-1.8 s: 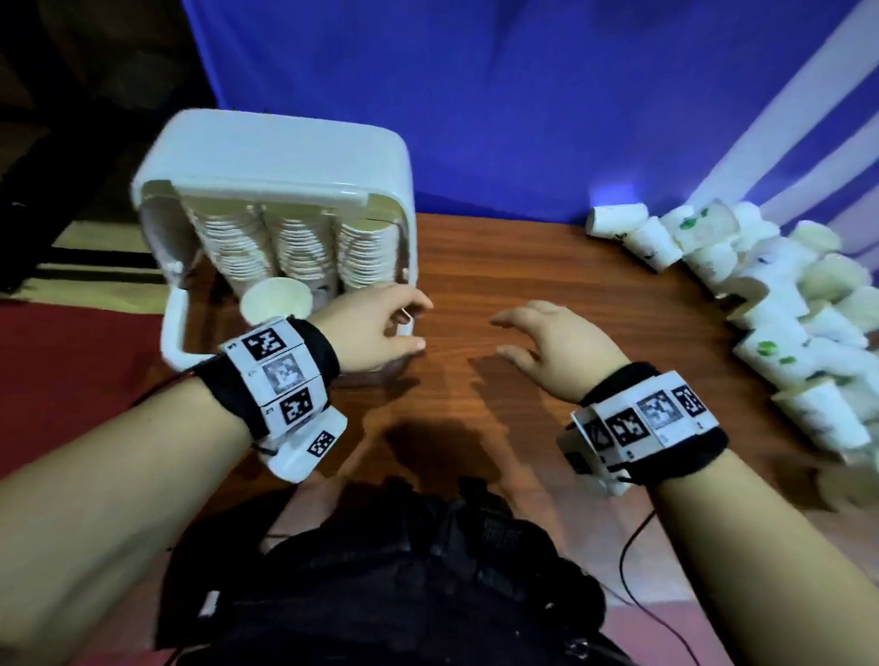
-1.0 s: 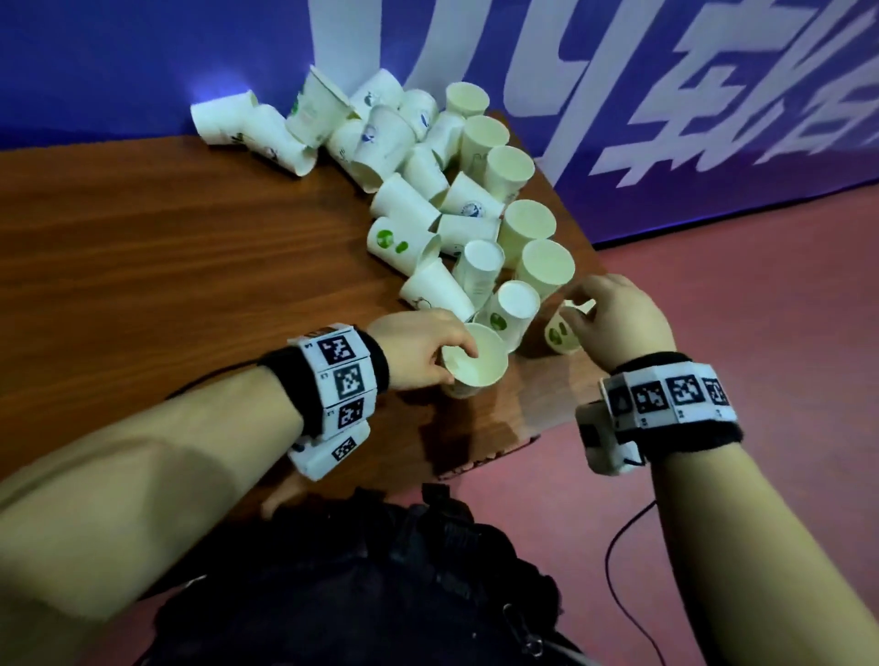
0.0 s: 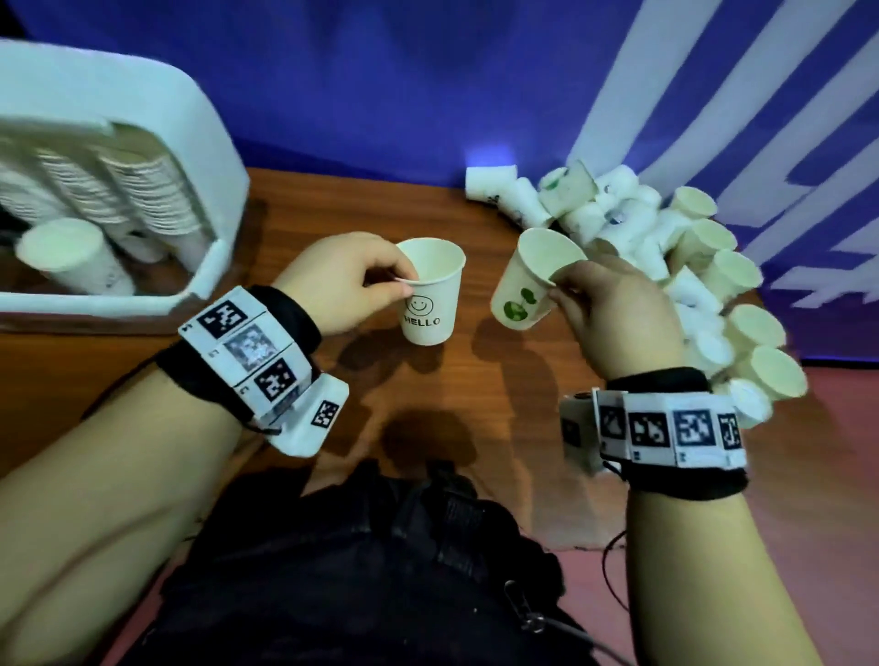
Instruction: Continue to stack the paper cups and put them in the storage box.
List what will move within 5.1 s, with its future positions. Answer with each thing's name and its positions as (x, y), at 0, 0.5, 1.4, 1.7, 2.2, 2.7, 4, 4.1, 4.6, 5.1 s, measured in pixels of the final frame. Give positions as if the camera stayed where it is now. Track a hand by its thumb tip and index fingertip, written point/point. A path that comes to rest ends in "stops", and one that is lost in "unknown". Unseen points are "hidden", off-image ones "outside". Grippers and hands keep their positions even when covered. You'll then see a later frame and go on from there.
HELLO smiley paper cup: (430, 290) outside (69, 246) (70, 254) hidden hidden hidden hidden hidden hidden
paper cup with green globes: (533, 279) (71, 159) outside outside outside hidden hidden hidden hidden hidden
paper cup with percent sign: (490, 183) (490, 183) (490, 183) (490, 183) (490, 183) (490, 183) (483, 181) (470, 170) (282, 113) outside
dented paper cup with dark print: (522, 203) (522, 203) (522, 203) (522, 203) (522, 203) (522, 203) (510, 197) (506, 189) (391, 151) (167, 197)
left hand: (413, 284)/(418, 277) outside (51, 262)/(61, 261) (75, 281)/(57, 214) (76, 287)/(68, 228) (58, 218)/(66, 168) (477, 203)/(467, 174) (464, 194)/(454, 161) (296, 168)/(284, 102) (38, 244)/(2, 181)
right hand: (552, 291)/(554, 279) (187, 195)/(188, 187) (119, 197)/(126, 193) (29, 185)/(51, 194) (80, 262)/(73, 258) (181, 251)/(175, 227) (503, 210)/(528, 195) (495, 201)/(516, 191) (378, 174)/(397, 141) (152, 222)/(180, 164)

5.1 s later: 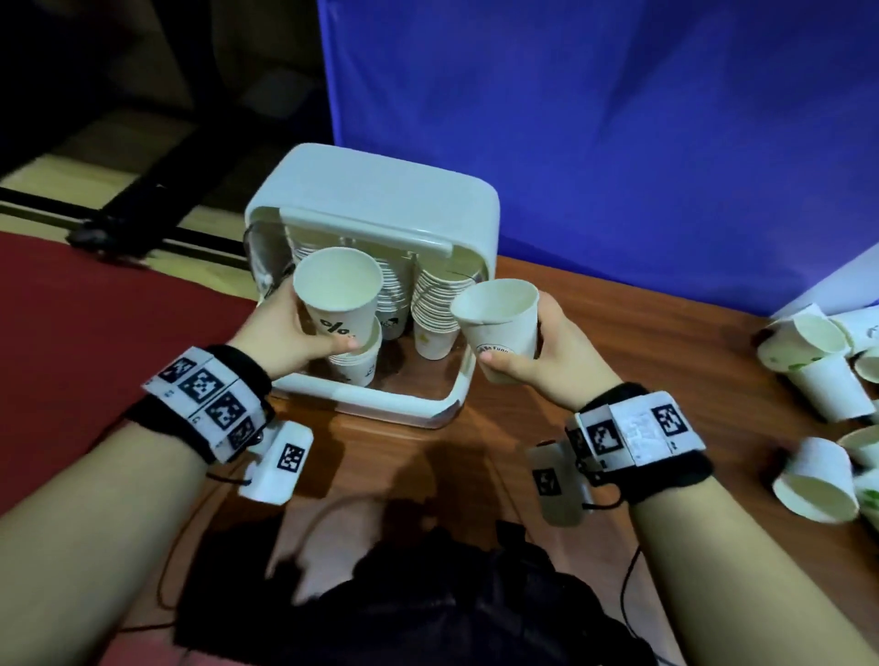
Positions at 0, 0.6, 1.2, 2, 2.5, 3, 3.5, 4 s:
paper cup with percent sign: (338, 294) (356, 337) hidden hidden hidden hidden hidden hidden
dented paper cup with dark print: (497, 327) (418, 290) (362, 332) hidden hidden hidden hidden hidden
white paper cup with small logo: (817, 479) (817, 479) (817, 479) (817, 479) (839, 480) (809, 471) (789, 462) (768, 444)
left hand: (355, 344)/(330, 277) (362, 370)/(349, 296) (360, 375)/(345, 303) (597, 413)/(608, 382) (821, 499)/(815, 453) (777, 434)/(785, 436) (770, 430)/(773, 430) (757, 411)/(753, 405)
right hand: (482, 351)/(502, 288) (392, 319)/(422, 260) (342, 369)/(387, 299) (697, 430)/(689, 410) outside outside/(863, 467) outside (870, 473)/outside

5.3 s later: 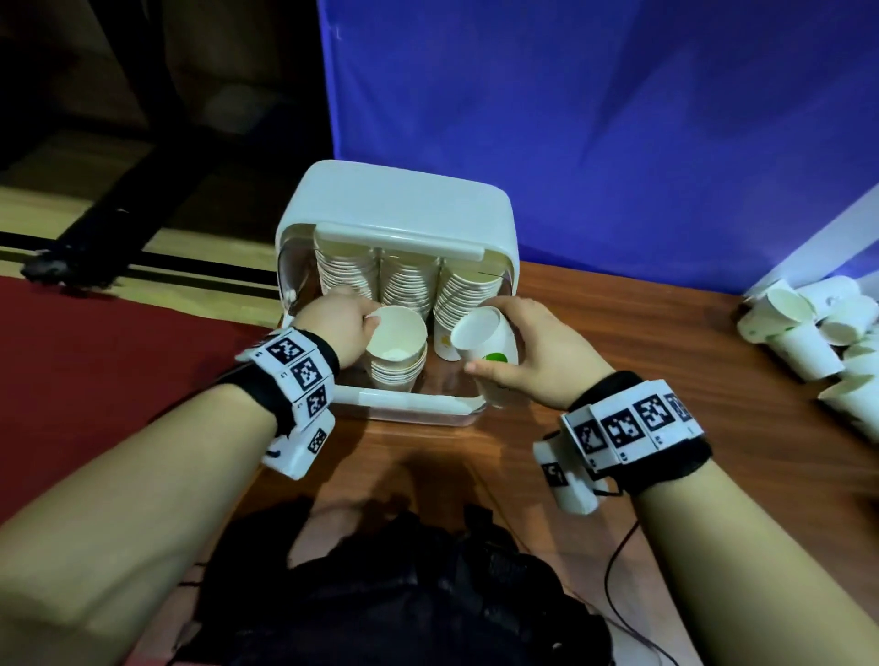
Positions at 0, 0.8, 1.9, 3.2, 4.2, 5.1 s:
paper cup with green globes: (488, 350) (374, 352) hidden hidden hidden hidden
paper cup with bear drawing: hidden hidden hidden outside outside (412, 308)
paper cup with green leaves: hidden hidden hidden outside outside (568, 382)
left hand: (377, 312)/(378, 299) (396, 379)/(378, 314) (464, 360)/(452, 292) outside outside (390, 299)/(389, 298)
right hand: (463, 366)/(479, 303) (378, 369)/(351, 316) (526, 380)/(519, 359) outside outside (569, 395)/(588, 339)

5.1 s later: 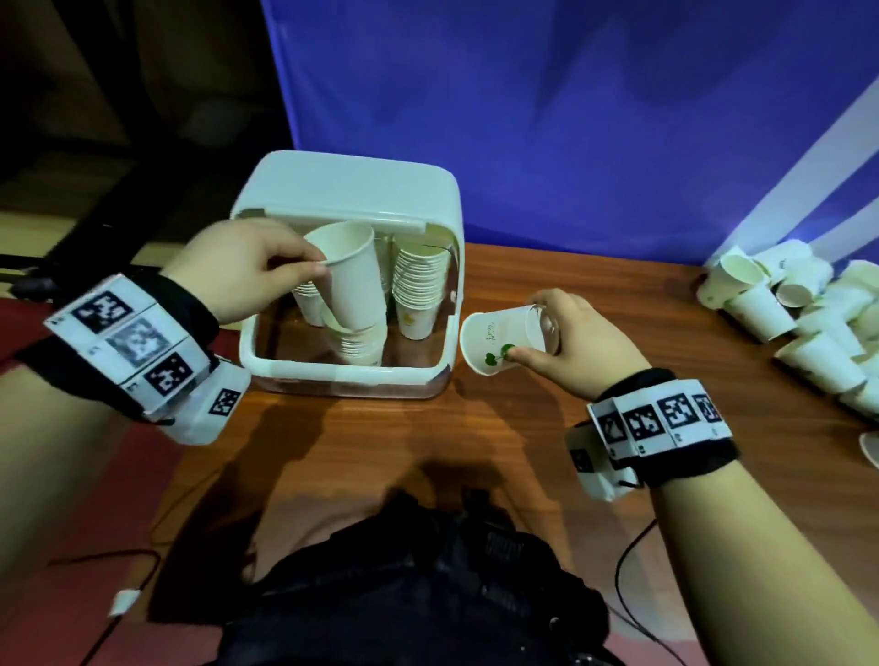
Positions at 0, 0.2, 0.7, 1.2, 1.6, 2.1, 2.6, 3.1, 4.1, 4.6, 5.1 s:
paper cup with bear drawing: (349, 275) (343, 280) (352, 310) hidden hidden hidden hidden hidden hidden hidden hidden
paper cup with green leaves: (505, 339) (483, 327) (444, 298) (348, 275) (349, 293) (357, 313) hidden hidden hidden hidden hidden
paper cup with green globes and lettering: outside outside outside outside outside outside outside outside outside (547, 292) (329, 274)
plain cream paper cup: outside outside outside outside outside outside outside outside outside (678, 303) (458, 262)
left hand: (325, 265)/(328, 267) (327, 281)/(334, 283) (349, 330)/(352, 320) (337, 289)/(324, 225) (362, 316)/(351, 246) (370, 328)/(356, 272) (502, 343)/(504, 306) (839, 391)/(828, 364) outside/(870, 362) (573, 334)/(527, 270) (349, 319)/(321, 269)
right hand: (506, 350)/(524, 299) (484, 337)/(504, 286) (452, 316)/(472, 270) (374, 320)/(394, 258) (361, 350)/(379, 303) (369, 350)/(381, 315) (573, 359)/(570, 335) outside outside (669, 315)/(669, 253) (454, 281)/(449, 212)

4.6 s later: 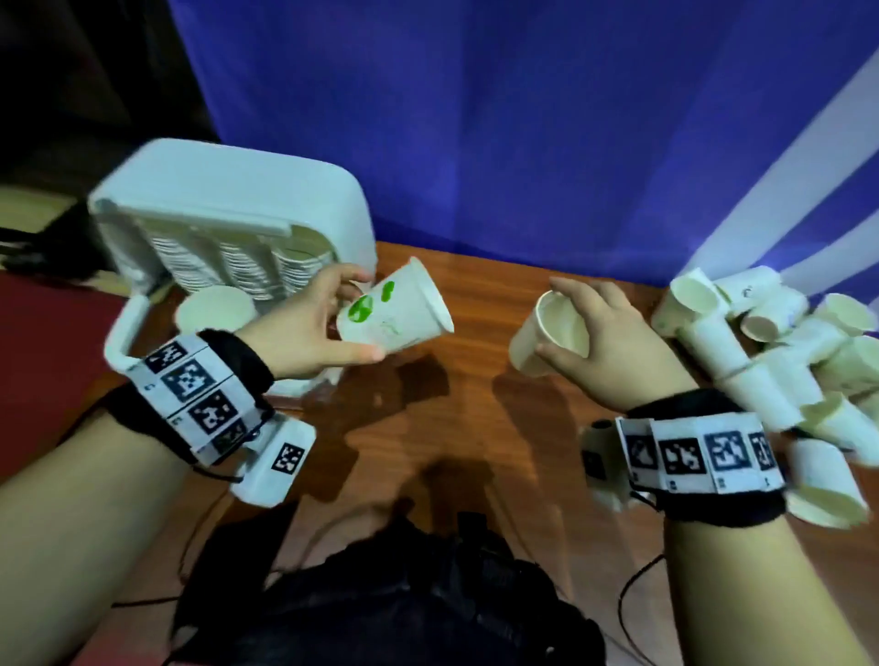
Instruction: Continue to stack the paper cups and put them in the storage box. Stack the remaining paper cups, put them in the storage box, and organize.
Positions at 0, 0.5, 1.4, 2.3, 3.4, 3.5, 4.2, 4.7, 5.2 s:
paper cup with green globes and lettering: (394, 310) (193, 272) hidden hidden hidden hidden hidden hidden hidden
plain cream paper cup: (548, 334) (265, 268) (173, 300) hidden hidden hidden hidden hidden hidden
paper cup with percent sign: (760, 395) hidden hidden hidden (760, 397) (754, 397) (719, 349) (339, 273) (172, 276)
paper cup with round blue logo: hidden hidden hidden hidden (830, 420) (825, 418) (794, 370) (456, 298) (269, 256)
left hand: (393, 363)/(376, 285) (199, 323)/(185, 267) (218, 354)/(218, 287) (214, 346)/(229, 285) (762, 386)/(735, 359) (754, 387)/(731, 370) (709, 334)/(705, 335) (319, 271)/(321, 273) (145, 279)/(159, 278)
right hand: (538, 346)/(550, 275) (286, 292)/(291, 215) (180, 329)/(178, 265) (331, 353)/(342, 316) (832, 411)/(805, 400) (824, 407)/(802, 401) (805, 367)/(796, 362) (473, 305)/(472, 301) (296, 268)/(301, 264)

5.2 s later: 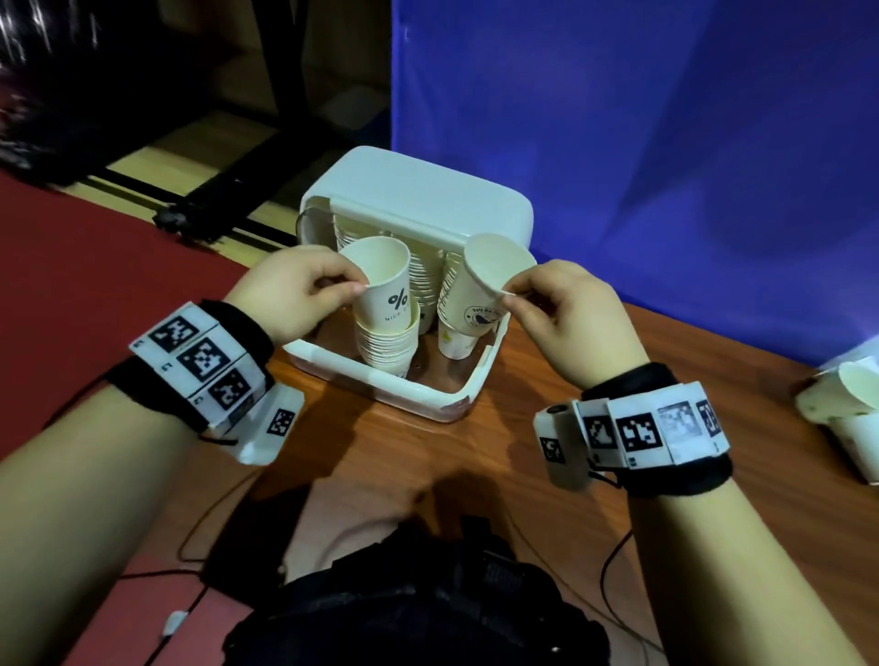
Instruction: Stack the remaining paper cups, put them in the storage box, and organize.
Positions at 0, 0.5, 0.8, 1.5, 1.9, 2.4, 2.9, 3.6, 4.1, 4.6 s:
paper cup with percent sign: (380, 282) (388, 308) (388, 308) hidden hidden hidden hidden hidden hidden hidden
paper cup with round blue logo: (485, 283) (435, 256) (390, 261) (388, 305) hidden hidden hidden hidden hidden hidden
paper cup with line doodle: (877, 443) (877, 443) (877, 443) (877, 443) (877, 443) (877, 443) (877, 444) outside (694, 359) (393, 259)
white paper cup: outside outside outside outside outside outside outside outside (773, 373) (552, 278)
left hand: (360, 280)/(365, 280) (393, 341)/(382, 288) (398, 349)/(375, 280) (381, 340)/(368, 273) (469, 342)/(474, 297) (746, 452)/(748, 420) outside/(872, 416) outside (706, 359)/(704, 364) (376, 261)/(381, 256)
right hand: (503, 297)/(502, 293) (456, 268)/(454, 265) (405, 284)/(402, 285) (409, 317)/(401, 301) (544, 358)/(544, 323) (849, 482)/(839, 454) outside outside (831, 403)/(816, 390) (573, 303)/(565, 294)

